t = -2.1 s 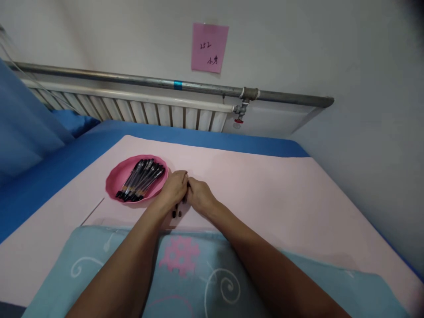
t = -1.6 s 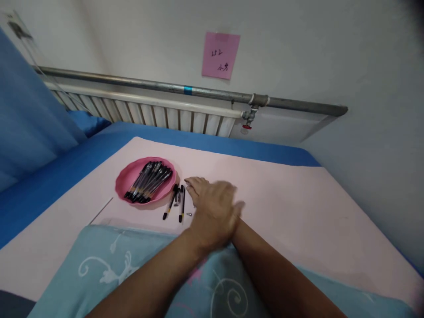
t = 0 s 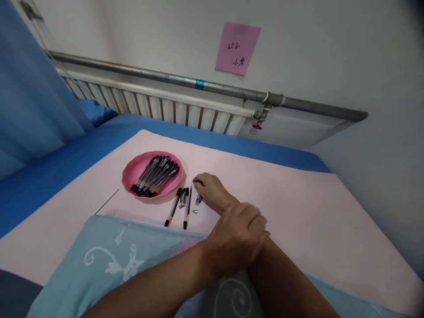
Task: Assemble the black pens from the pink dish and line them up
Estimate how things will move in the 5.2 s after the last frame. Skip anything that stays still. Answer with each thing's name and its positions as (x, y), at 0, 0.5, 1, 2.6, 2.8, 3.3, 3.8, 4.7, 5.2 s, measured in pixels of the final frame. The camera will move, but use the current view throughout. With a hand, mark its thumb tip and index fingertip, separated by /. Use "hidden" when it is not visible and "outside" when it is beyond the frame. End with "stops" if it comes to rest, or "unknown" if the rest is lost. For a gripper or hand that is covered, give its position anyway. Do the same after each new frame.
left hand: (268, 231)/(266, 224) (267, 232)/(265, 226) (266, 238)/(268, 234) (267, 244)/(272, 246) (267, 243)/(268, 248) unknown
right hand: (196, 182)/(191, 184) (194, 186)/(190, 189) (203, 189)/(201, 190) (191, 226)/(193, 225) (188, 227)/(189, 228) (198, 213)/(195, 213) (196, 212)/(194, 210) (210, 201)/(207, 203) (210, 201)/(207, 203)

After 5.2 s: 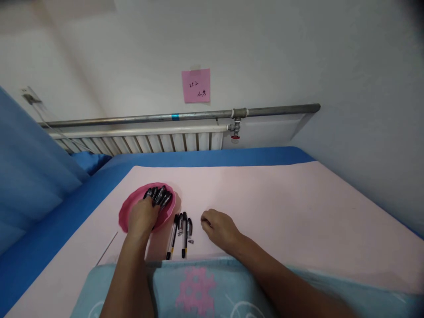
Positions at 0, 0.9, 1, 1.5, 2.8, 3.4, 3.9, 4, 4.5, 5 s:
black gel pen with clear barrel: hidden (191, 212) (191, 217) (195, 214) (196, 209) (196, 211) (205, 205) (207, 203) (200, 230) (192, 235)
thin black ink refill: hidden hidden hidden hidden hidden (174, 196) (156, 192) (152, 192) (161, 193) (174, 199)
left hand: (158, 205)/(156, 206) (176, 186)/(180, 184) (173, 186)/(175, 185) (177, 190)/(181, 190) (180, 188)/(182, 187) (162, 185)/(163, 186) (137, 185)/(136, 187) (136, 186)/(136, 188) (146, 186)/(146, 189) (159, 186)/(159, 190)
right hand: (205, 221)/(203, 223) (196, 217)/(192, 225) (195, 222)/(193, 229) (199, 217)/(194, 225) (198, 214)/(201, 215) (200, 214)/(202, 217) (212, 206)/(210, 212) (212, 207)/(210, 213) (202, 232)/(199, 228) (193, 232)/(195, 235)

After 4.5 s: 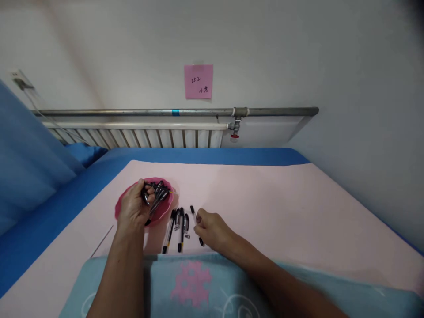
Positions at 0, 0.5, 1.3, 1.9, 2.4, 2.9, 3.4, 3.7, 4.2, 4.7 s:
black gel pen with clear barrel: (197, 225) (190, 230) stops
thin black ink refill: (160, 187) (174, 194) (200, 219) (194, 225) (192, 225) stops
small silver pen tip: hidden hidden hidden hidden hidden (200, 229) (197, 235) (194, 239) stops
left hand: (145, 180)/(145, 183) (158, 180)/(158, 185) (176, 186)/(175, 192) (183, 190)/(182, 195) (201, 217)/(204, 221) (189, 211)/(192, 212) (187, 205)/(189, 210) (187, 205)/(189, 210) (190, 202)/(195, 200) (200, 196)/(201, 192)
right hand: (199, 227)/(196, 224) (190, 227)/(192, 230) (201, 230)/(198, 222) (196, 230)/(193, 219) (203, 208)/(200, 213) (204, 228)/(199, 229) (201, 234)/(202, 242) (198, 238)/(200, 244) (197, 222)/(195, 227) (197, 215)/(198, 217)

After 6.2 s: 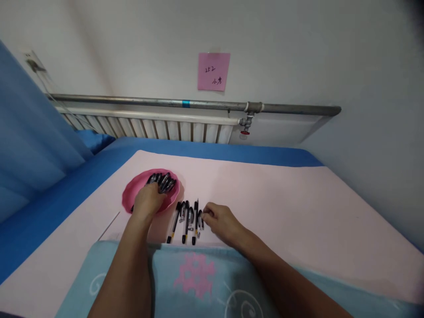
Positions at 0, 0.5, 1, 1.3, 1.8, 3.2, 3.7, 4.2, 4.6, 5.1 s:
black gel pen with clear barrel: hidden (209, 200) (206, 193) (208, 198) (210, 204) (200, 201) (200, 202) (203, 202) (197, 207) (213, 216)
thin black ink refill: hidden hidden hidden hidden hidden hidden hidden hidden (183, 182) (172, 183)
left hand: (164, 193)/(161, 193) (211, 202)/(209, 208) (211, 189)/(211, 192) (201, 179)/(204, 178) (194, 178)/(197, 175) (184, 176)/(187, 173) (179, 173)/(176, 176) (188, 178)/(189, 178) (178, 173)/(177, 174) (159, 171)/(158, 171)
right hand: (204, 215)/(205, 219) (221, 184)/(215, 186) (215, 198)/(214, 196) (208, 200)/(204, 206) (213, 200)/(208, 212) (205, 212)/(210, 212) (208, 210)/(209, 210) (204, 210)/(208, 211) (203, 218)/(202, 217) (217, 224)/(213, 216)

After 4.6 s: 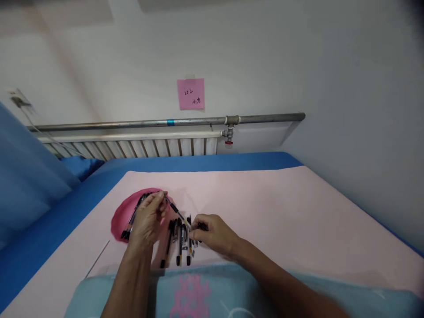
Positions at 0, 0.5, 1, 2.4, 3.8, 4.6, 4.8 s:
black gel pen with clear barrel: (186, 224) (204, 231) (198, 240) stops
thin black ink refill: (170, 201) (159, 204) (167, 207) (203, 239) hidden (199, 238) (199, 238)
left hand: (164, 193)/(163, 194) (145, 194)/(144, 193) (153, 194)/(152, 196) (191, 205)/(190, 209) (196, 204)/(204, 210) (185, 200)/(188, 204) (184, 199)/(187, 204)
right hand: (192, 235)/(192, 235) (208, 239)/(204, 231) (198, 247)/(199, 246) (205, 235)/(203, 236) (202, 225)/(197, 224) (205, 237)/(202, 236) (209, 230)/(204, 226)

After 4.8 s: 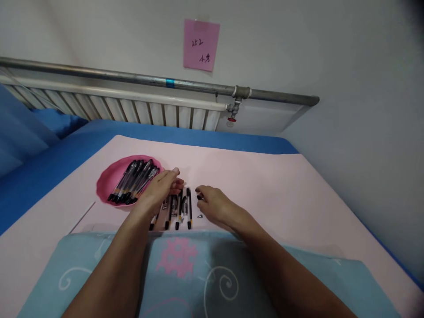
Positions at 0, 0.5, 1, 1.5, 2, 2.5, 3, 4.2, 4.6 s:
clear pen cap with black clip: (200, 197) (194, 206) (194, 202) (194, 201) (194, 201) (194, 201) (194, 201) hidden hidden
left hand: (181, 168)/(182, 173) (180, 168)/(181, 174) (171, 164)/(172, 170) (164, 162)/(164, 169) (159, 162)/(161, 168) (145, 159)/(147, 162) (138, 173)/(138, 173) (170, 158)/(177, 160) (144, 156)/(141, 153)
right hand: (202, 200)/(197, 197) (199, 205)/(196, 203) (200, 199)/(198, 201) (204, 215)/(201, 216) (203, 217)/(201, 218) (204, 214)/(202, 216) (205, 209)/(205, 212) (188, 200)/(186, 205) (189, 203)/(191, 207)

